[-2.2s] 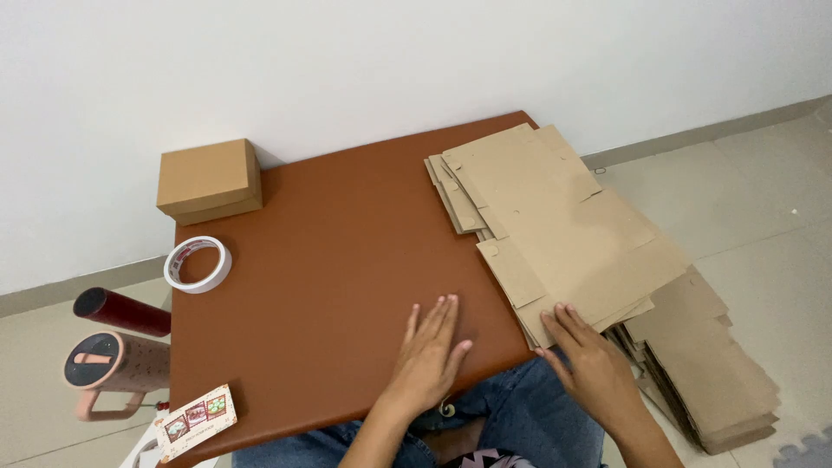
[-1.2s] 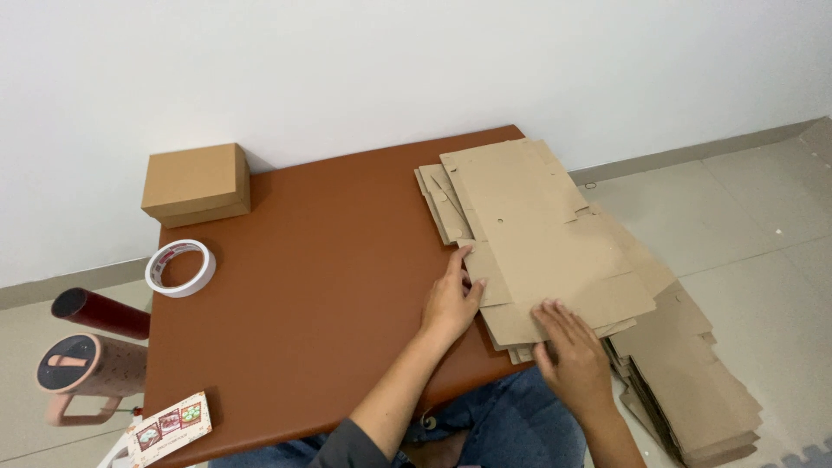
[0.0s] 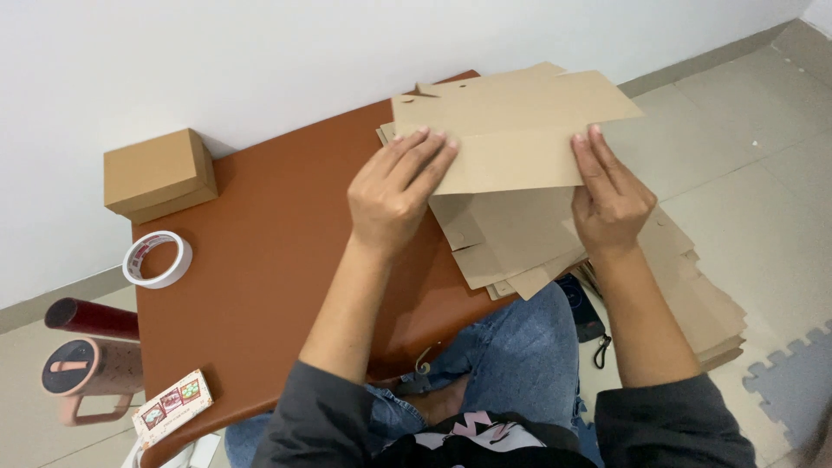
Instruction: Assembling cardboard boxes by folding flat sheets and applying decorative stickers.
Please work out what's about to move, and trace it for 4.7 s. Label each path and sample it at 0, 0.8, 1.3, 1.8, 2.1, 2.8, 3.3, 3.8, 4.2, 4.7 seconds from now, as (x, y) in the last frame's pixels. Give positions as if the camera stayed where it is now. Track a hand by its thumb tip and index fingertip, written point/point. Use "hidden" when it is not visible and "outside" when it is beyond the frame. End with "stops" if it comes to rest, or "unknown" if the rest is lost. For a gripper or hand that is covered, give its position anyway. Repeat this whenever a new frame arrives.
flat die-cut cardboard box blank: (507, 130) (330, 265) (333, 259) (330, 258) (334, 258) (335, 289) (331, 281) (333, 275) (334, 286) (342, 272)
left hand: (440, 151)/(451, 145) (295, 356)/(292, 358) (297, 348)/(293, 327) (290, 349)/(284, 317) (347, 402)/(297, 316) (275, 367)/(273, 360) (274, 335)/(227, 305) (275, 330)/(270, 309) (298, 322)/(258, 277) (292, 312)/(274, 294)
right hand: (584, 153)/(579, 139) (406, 306)/(390, 297) (383, 334)/(390, 284) (304, 391)/(294, 337) (393, 357)/(382, 282) (431, 292)/(426, 263) (402, 273)/(396, 231) (290, 350)/(279, 302) (367, 291)/(370, 239) (387, 262)/(387, 245)

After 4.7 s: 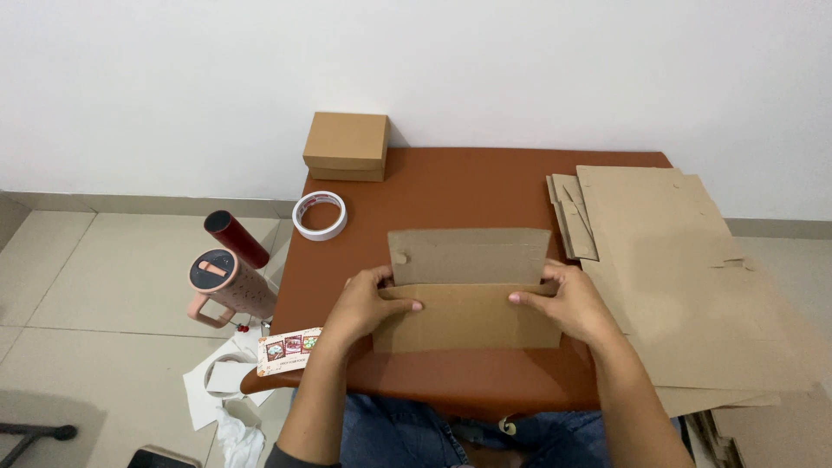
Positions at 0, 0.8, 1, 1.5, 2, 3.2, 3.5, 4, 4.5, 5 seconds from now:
flat die-cut cardboard box blank: (468, 294) (465, 338) (462, 305) (460, 298) (454, 298) (481, 308) (482, 306) (455, 304) (471, 314) (465, 295)
left hand: (417, 315)/(403, 288) (395, 363)/(410, 346) (413, 325)/(399, 310) (417, 318)/(415, 300) (413, 302)/(405, 274) (430, 294)/(422, 251) (424, 293)/(424, 253) (434, 300)/(431, 265) (416, 274)/(417, 266) (351, 287)/(348, 284)
right hand: (518, 303)/(521, 287) (515, 350)/(509, 339) (508, 313)/(524, 287) (451, 331)/(473, 291) (454, 321)/(449, 305) (435, 291)/(431, 259) (430, 288)/(429, 256) (480, 306)/(488, 266) (452, 392)/(458, 347) (540, 328)/(529, 310)

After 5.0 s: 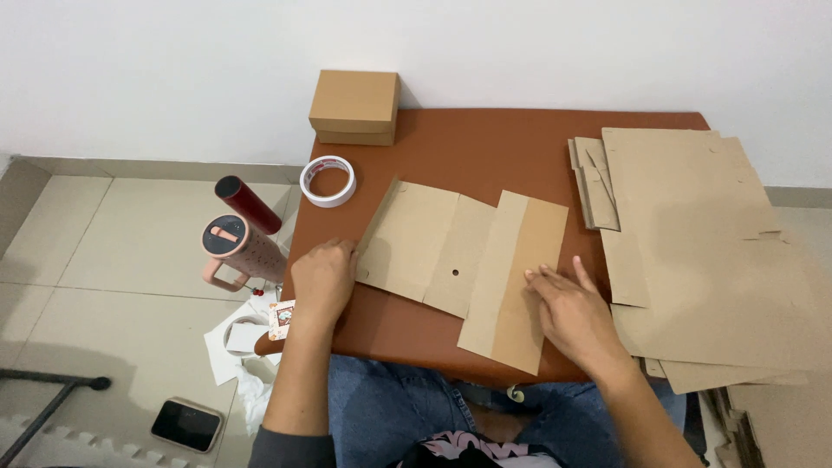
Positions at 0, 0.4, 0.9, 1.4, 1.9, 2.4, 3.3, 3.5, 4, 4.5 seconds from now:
flat die-cut cardboard box blank: (465, 264) (456, 264) (456, 258) (449, 258) (453, 261) (449, 249) (446, 246) (446, 244) (454, 257) (464, 230)
left hand: (350, 255)/(347, 252) (339, 259)/(337, 252) (446, 326)/(452, 277) (515, 340)/(515, 306) (511, 396)/(516, 314) (456, 302)/(462, 269) (452, 280)/(451, 248) (456, 280)/(448, 273) (435, 274)/(434, 275) (448, 294)/(449, 262)
right hand: (542, 297)/(532, 279) (524, 332)/(480, 318) (571, 353)/(547, 322) (546, 317)/(553, 293) (567, 355)/(565, 320) (531, 349)/(539, 316) (459, 322)/(451, 291) (562, 300)/(582, 261) (516, 355)/(516, 332) (466, 331)/(469, 309)

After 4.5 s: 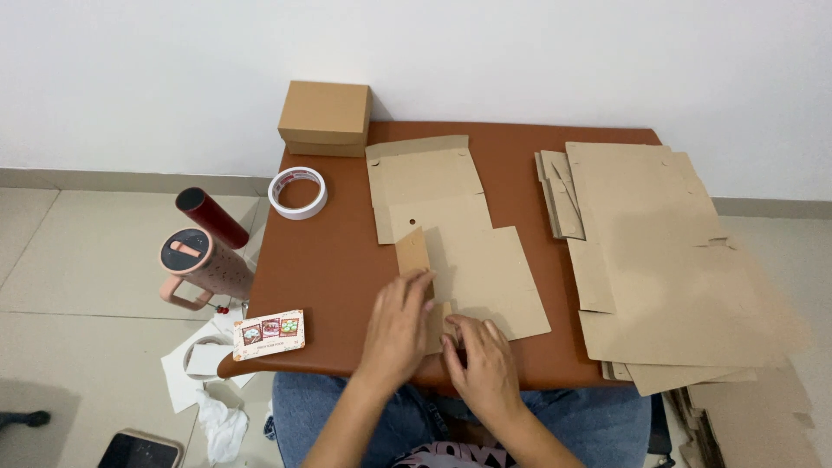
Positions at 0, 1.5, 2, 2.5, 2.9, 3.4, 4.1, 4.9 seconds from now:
flat die-cut cardboard box blank: (445, 241) (439, 239) (434, 238) (431, 240) (430, 242) (437, 255) (444, 263) (430, 264)
left hand: (429, 305)/(430, 273) (462, 365)/(461, 314) (460, 363)/(461, 312) (460, 364)/(460, 312) (460, 362)/(458, 311) (447, 397)/(445, 313) (519, 348)/(516, 327) (398, 312)/(394, 308)
right hand: (447, 341)/(450, 319) (490, 313)/(537, 287) (486, 306)/(481, 291) (455, 269)/(465, 238) (461, 323)/(471, 285) (454, 403)/(463, 343) (538, 350)/(525, 331) (519, 344)/(516, 314)

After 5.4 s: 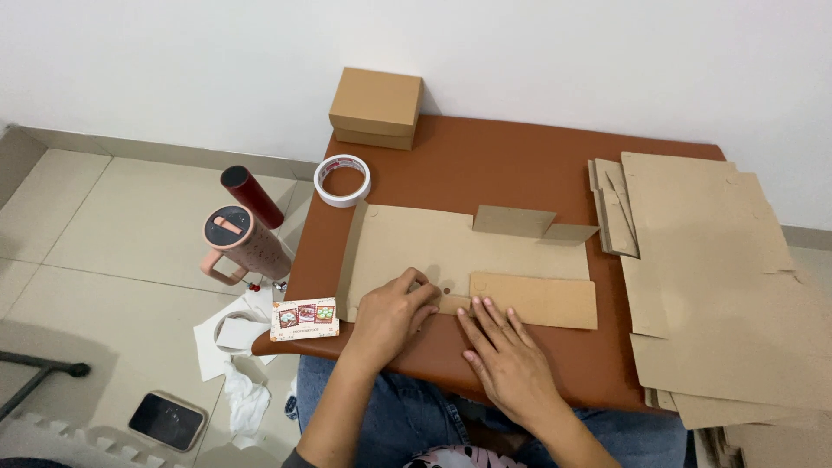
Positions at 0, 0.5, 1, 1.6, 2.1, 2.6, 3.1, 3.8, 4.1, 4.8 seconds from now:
left hand: (429, 305)/(433, 296) (397, 330)/(407, 296) (392, 292)/(386, 288) (364, 286)/(354, 276) (365, 272)/(367, 273) (421, 241)/(410, 205) (468, 315)/(450, 266) (496, 334)/(486, 287) stops
right hand: (465, 354)/(461, 311) (441, 343)/(436, 305) (431, 338)/(424, 302) (368, 330)/(363, 305) (590, 330)/(582, 309) (444, 384)/(451, 343) (499, 343)/(496, 295) (491, 271)/(494, 244) (499, 259)/(489, 238) (482, 234)/(485, 211)

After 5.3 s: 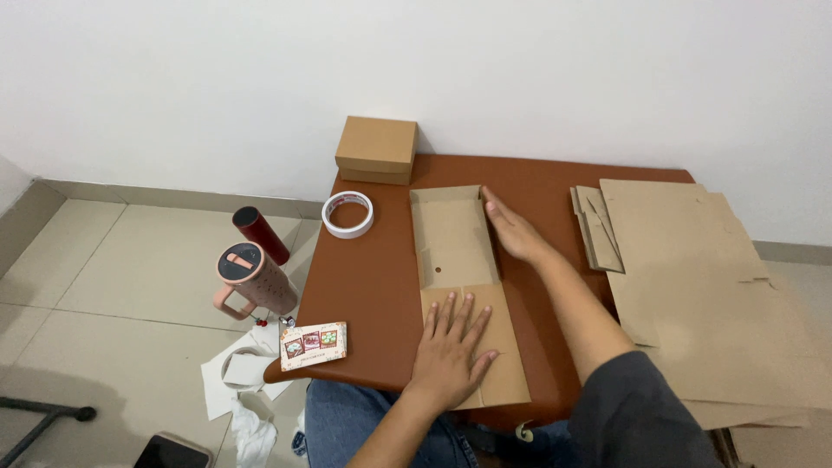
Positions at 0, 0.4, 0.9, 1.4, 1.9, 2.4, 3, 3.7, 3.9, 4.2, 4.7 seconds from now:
flat die-cut cardboard box blank: (463, 289) (459, 304) (476, 305) (470, 308) (471, 306) (463, 304) stops
left hand: (496, 350)/(484, 307) (481, 324)/(478, 281) (460, 335)/(467, 325) (504, 374)/(504, 352) (512, 372)/(516, 377) (521, 375)/(521, 377) (521, 384)/(526, 380) (523, 388)/(529, 384) (522, 386)/(529, 381) stops
right hand: (490, 201)/(485, 189) (512, 416)/(531, 351) (594, 354)/(596, 343) (589, 378)/(586, 341) (579, 394)/(580, 385) (541, 370)/(537, 362) (534, 374)/(537, 367) (546, 379)/(535, 355) (543, 381)/(533, 366) stops

